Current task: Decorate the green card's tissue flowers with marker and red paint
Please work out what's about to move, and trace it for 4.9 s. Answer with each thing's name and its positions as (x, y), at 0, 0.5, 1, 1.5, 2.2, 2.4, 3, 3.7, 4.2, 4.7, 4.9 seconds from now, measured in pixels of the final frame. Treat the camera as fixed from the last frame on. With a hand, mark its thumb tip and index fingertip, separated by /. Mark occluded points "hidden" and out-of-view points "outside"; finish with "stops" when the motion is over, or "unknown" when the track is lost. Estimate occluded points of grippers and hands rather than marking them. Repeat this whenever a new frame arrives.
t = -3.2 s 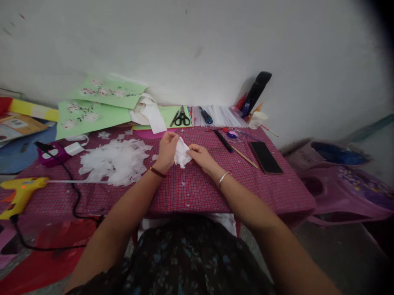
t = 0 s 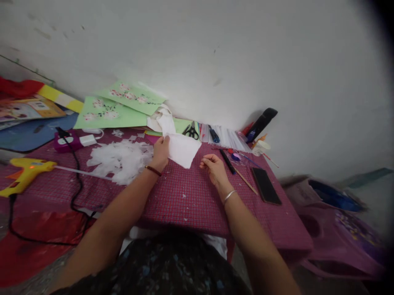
white tissue sheet: (183, 150) (192, 168) (195, 168) (198, 167) (191, 164) (190, 162) (193, 157) (193, 158) (195, 161) stops
left hand: (172, 136)/(173, 142) (197, 157)/(195, 160) (192, 146)/(190, 147) (190, 145)/(188, 153) (186, 142)/(183, 151) (185, 142)/(178, 151) (202, 161)/(198, 165) (201, 162)/(198, 163) (197, 164)/(195, 163) (196, 149)/(196, 160) (198, 159)/(196, 160)
right hand: (203, 158)/(206, 158) (204, 158)/(203, 159) (208, 155)/(207, 158) (218, 151)/(217, 155) (209, 155)/(209, 158) (205, 156)/(207, 158) (203, 162)/(204, 161) (199, 164)/(198, 161) (204, 157)/(205, 161) stops

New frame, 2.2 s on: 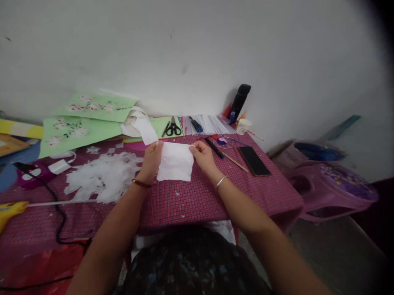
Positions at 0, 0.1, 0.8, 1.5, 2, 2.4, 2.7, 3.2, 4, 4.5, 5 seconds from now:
white tissue sheet: (175, 161) (174, 160) (175, 154) (175, 155) (178, 157) (181, 157) (180, 158) (181, 157) (184, 160) (179, 167) (184, 154)
left hand: (164, 140)/(163, 151) (163, 140)/(159, 152) (184, 156)/(181, 160) (184, 156)/(181, 159) (181, 159)/(178, 160) (176, 145)/(180, 155) (182, 154)/(180, 156) (174, 159)/(170, 161) (178, 161)/(177, 153) (179, 157)/(174, 163) (171, 148)/(167, 153)
right hand: (190, 147)/(192, 150) (187, 150)/(189, 151) (187, 156)/(187, 155) (183, 159)/(182, 156) (186, 151)/(188, 155) (187, 152)/(189, 155) (187, 151)/(190, 154) (189, 150)/(190, 144) (191, 152)/(193, 154) (183, 157)/(183, 157) (196, 144)/(199, 148)

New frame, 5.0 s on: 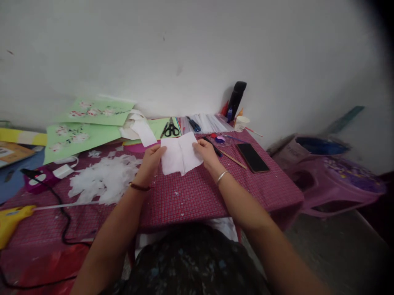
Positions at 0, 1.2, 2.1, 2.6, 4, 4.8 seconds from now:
white tissue sheet: (181, 154) (186, 155) (180, 155) (167, 157) (156, 156) (156, 156)
white tissue sheet: hidden hidden hidden (198, 141) (192, 155) (181, 157)
left hand: (168, 149)/(165, 153) (180, 153)/(180, 156) (175, 147)/(174, 149) (156, 149)/(153, 153) (185, 161)/(185, 162) (180, 155)/(177, 157)
right hand: (193, 144)/(196, 147) (190, 144)/(193, 146) (189, 145)/(193, 149) (211, 133)/(214, 135) (190, 143)/(195, 147) (180, 152)/(183, 153)

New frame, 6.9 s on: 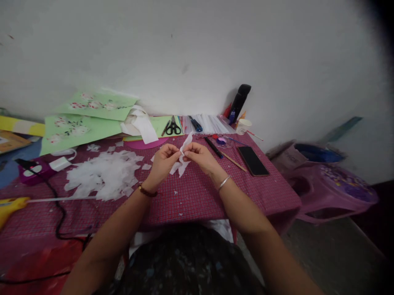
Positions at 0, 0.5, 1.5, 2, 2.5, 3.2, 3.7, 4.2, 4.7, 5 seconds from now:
left hand: (182, 152)/(178, 153) (185, 157)/(187, 157) (187, 158)/(183, 160) (186, 157)/(186, 159) (185, 158)/(185, 160) (185, 159)/(185, 160) (185, 156)/(184, 159) (185, 157)/(185, 160) (181, 153)/(181, 156) (181, 152)/(181, 156)

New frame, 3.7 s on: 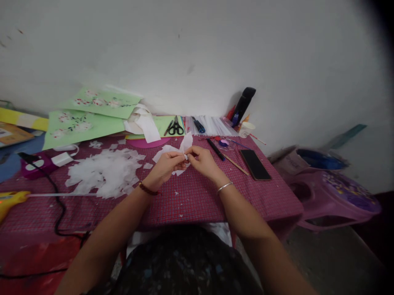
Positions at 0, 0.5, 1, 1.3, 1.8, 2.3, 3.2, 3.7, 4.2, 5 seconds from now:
white tissue sheet: (186, 149) (182, 148) (180, 149) (179, 148) (180, 148) (181, 149) (187, 155) (186, 155) (192, 153) (198, 162)
left hand: (187, 157)/(186, 160) (187, 158)/(187, 160) (184, 153)/(183, 156) (184, 153)/(184, 156) (184, 154)/(183, 156) (186, 156)/(183, 157) (179, 144)/(185, 160) (181, 154)/(178, 157) (177, 152)/(174, 154) (184, 167)/(179, 172)
right hand: (189, 156)/(185, 158) (189, 157)/(184, 158) (188, 156)/(182, 154) (187, 156)/(181, 154) (186, 156)/(180, 154) (184, 155)/(184, 157) (193, 148)/(195, 151) (195, 148)/(197, 149) (199, 146)/(201, 147) (197, 151)/(195, 152)

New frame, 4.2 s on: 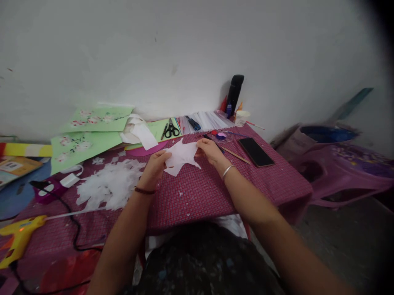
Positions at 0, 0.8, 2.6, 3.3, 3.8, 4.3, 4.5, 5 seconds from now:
white tissue sheet: (172, 162) (172, 162) (172, 162) (172, 162) (173, 159) (171, 156) (176, 161) (181, 160)
white tissue sheet: (184, 154) (191, 162) (200, 139) (199, 154) (205, 156) stops
white tissue sheet: hidden hidden (156, 148) (141, 152) (146, 157) stops
left hand: (174, 155)/(171, 157) (183, 168)/(180, 173) (143, 148)/(146, 145) (131, 148)/(136, 145) (179, 171)/(179, 166) (177, 159)/(175, 160) (179, 157)/(180, 159) (182, 163)/(185, 162)
right hand: (196, 144)/(197, 145) (194, 149)/(192, 151) (213, 133)/(213, 134) (206, 162)/(201, 161) (192, 159)/(191, 160) (184, 155)/(183, 156) (181, 156)/(182, 155) (185, 152)/(182, 149)

